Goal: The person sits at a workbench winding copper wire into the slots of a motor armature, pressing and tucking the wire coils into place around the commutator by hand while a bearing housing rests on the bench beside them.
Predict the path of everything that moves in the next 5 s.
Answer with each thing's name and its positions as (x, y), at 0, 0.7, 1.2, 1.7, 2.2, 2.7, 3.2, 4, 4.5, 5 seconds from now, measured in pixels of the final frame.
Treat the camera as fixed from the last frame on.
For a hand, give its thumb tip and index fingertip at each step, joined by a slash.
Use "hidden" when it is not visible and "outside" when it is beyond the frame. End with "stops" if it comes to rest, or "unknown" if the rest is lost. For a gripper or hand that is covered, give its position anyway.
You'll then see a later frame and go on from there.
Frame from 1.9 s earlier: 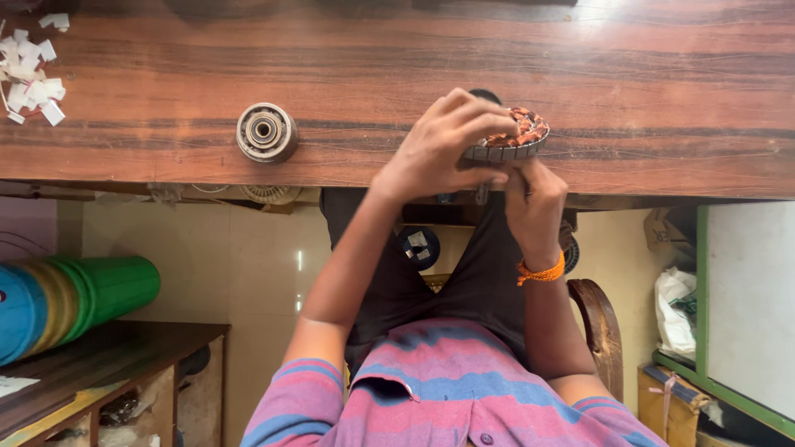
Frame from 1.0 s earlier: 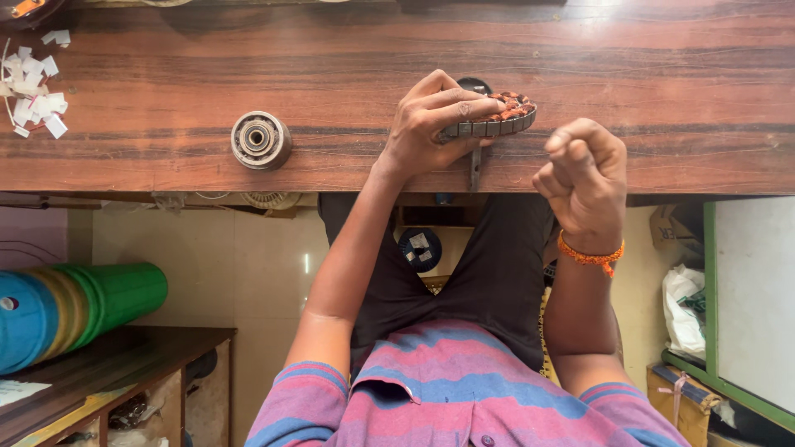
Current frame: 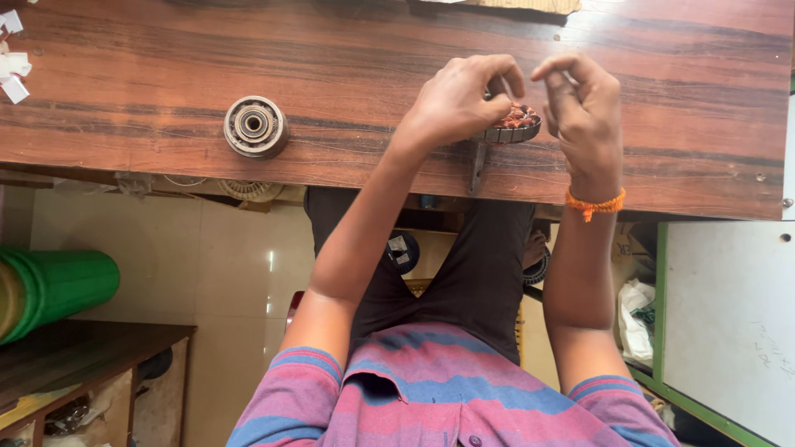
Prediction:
left hand: (510, 102)/(513, 92) (485, 135)/(489, 120) (507, 157)/(511, 120) (512, 152)/(515, 114) (529, 105)/(526, 95) (494, 120)/(499, 109) (521, 155)/(524, 114) (524, 151)/(516, 107) (513, 107)/(525, 101) (490, 119)/(495, 114)
right hand: (545, 76)/(529, 78) (497, 168)/(487, 159) (534, 163)/(518, 165) (543, 127)/(521, 110) (548, 112)/(533, 113) (488, 160)/(479, 166) (526, 150)/(514, 151) (542, 121)/(524, 104) (535, 134)/(524, 140) (492, 165)/(482, 169)

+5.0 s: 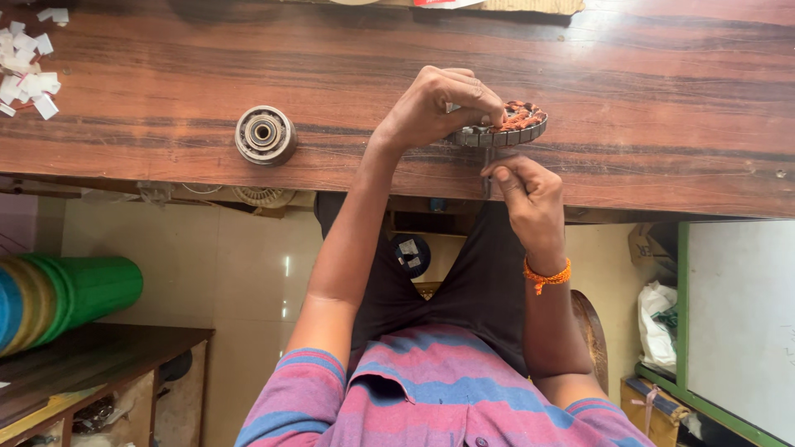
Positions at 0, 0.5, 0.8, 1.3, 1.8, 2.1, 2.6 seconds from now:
left hand: (495, 123)/(499, 117) (503, 157)/(504, 115) (513, 151)/(520, 119) (495, 157)/(505, 124) (500, 155)/(504, 116) (521, 109)/(517, 84) (484, 114)/(484, 119)
right hand: (498, 167)/(488, 172) (525, 159)/(514, 161) (561, 145)/(545, 148) (538, 115)/(529, 124) (514, 84)/(518, 85) (524, 78)/(538, 81) (490, 164)/(494, 167)

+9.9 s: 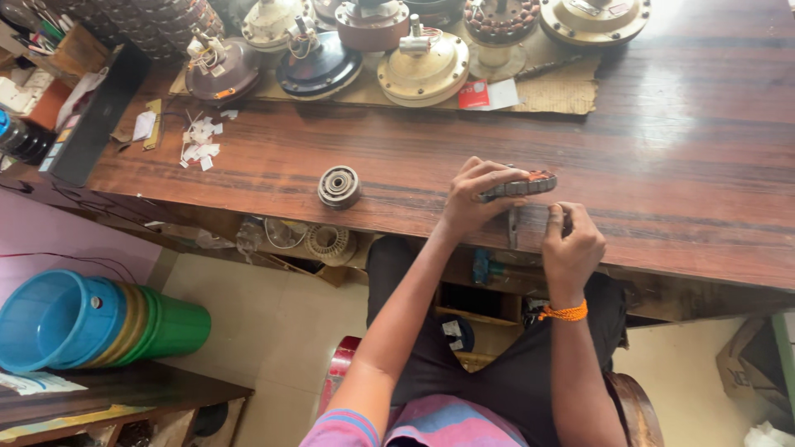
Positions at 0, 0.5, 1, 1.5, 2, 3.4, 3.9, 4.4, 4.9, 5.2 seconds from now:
copper-wound motor armature with shaft: (517, 187) (513, 187) (519, 193) (526, 198) (529, 195) (532, 198) (527, 198) (544, 192) (526, 193) (526, 194)
left hand: (532, 198)/(532, 165) (523, 198)/(524, 167) (526, 211)/(526, 179) (534, 218)/(534, 186) (532, 222)/(528, 186) (534, 215)/(529, 186) (535, 215)/(531, 184) (558, 176)/(552, 164) (514, 190)/(523, 191) (510, 192)/(518, 192)
right hand: (555, 197)/(557, 198) (554, 203)/(556, 205) (557, 212)/(559, 213) (566, 215)/(566, 214) (571, 219)/(569, 220) (564, 210)/(547, 206) (562, 185)/(547, 187) (575, 167)/(571, 185) (546, 214)/(540, 224) (525, 229)/(519, 233)

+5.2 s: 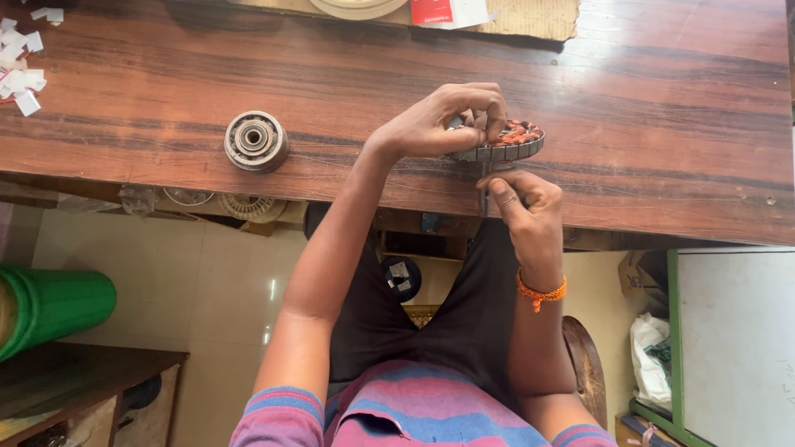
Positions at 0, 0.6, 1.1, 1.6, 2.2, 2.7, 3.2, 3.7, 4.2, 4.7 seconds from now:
copper-wound motor armature with shaft: (494, 142) (503, 145) (484, 143) (489, 142) (500, 139) (487, 136) (490, 136) (499, 139) (501, 137) (512, 134)
left hand: (476, 140)/(485, 138) (509, 164)/(527, 135) (492, 166)/(499, 131) (500, 163)/(502, 128) (502, 115)/(507, 117) (491, 118)/(498, 120) (496, 130)/(501, 122) (508, 163)/(513, 124) (508, 155)/(509, 121) (521, 114)/(512, 95)
right hand: (490, 182)/(482, 186) (551, 173)/(538, 180) (517, 140)/(515, 138) (514, 114)/(514, 111) (542, 117)/(547, 128) (485, 190)/(481, 196) (468, 223)/(456, 222) (565, 216)/(550, 207) (570, 136)/(549, 112) (548, 94)/(523, 85)

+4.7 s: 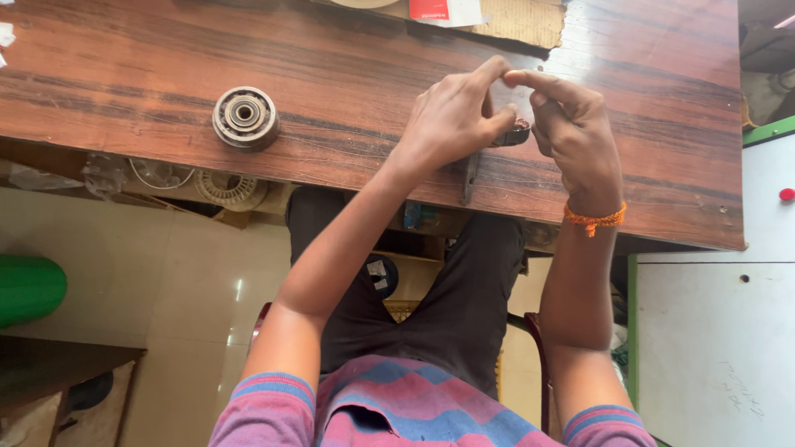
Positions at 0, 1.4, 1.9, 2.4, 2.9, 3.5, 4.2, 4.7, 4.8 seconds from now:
left hand: (509, 114)/(501, 95) (501, 154)/(499, 126) (500, 157)/(500, 126) (509, 156)/(497, 123) (499, 121)/(508, 112) (489, 135)/(495, 113) (495, 152)/(497, 123) (507, 134)/(494, 117) (508, 120)/(502, 102)
right hand: (536, 94)/(514, 84) (563, 140)/(545, 145) (533, 90)/(530, 104) (510, 66)/(514, 77) (529, 121)/(533, 125) (498, 154)/(499, 153) (535, 127)/(521, 128) (522, 103)/(506, 102) (535, 98)/(518, 104)

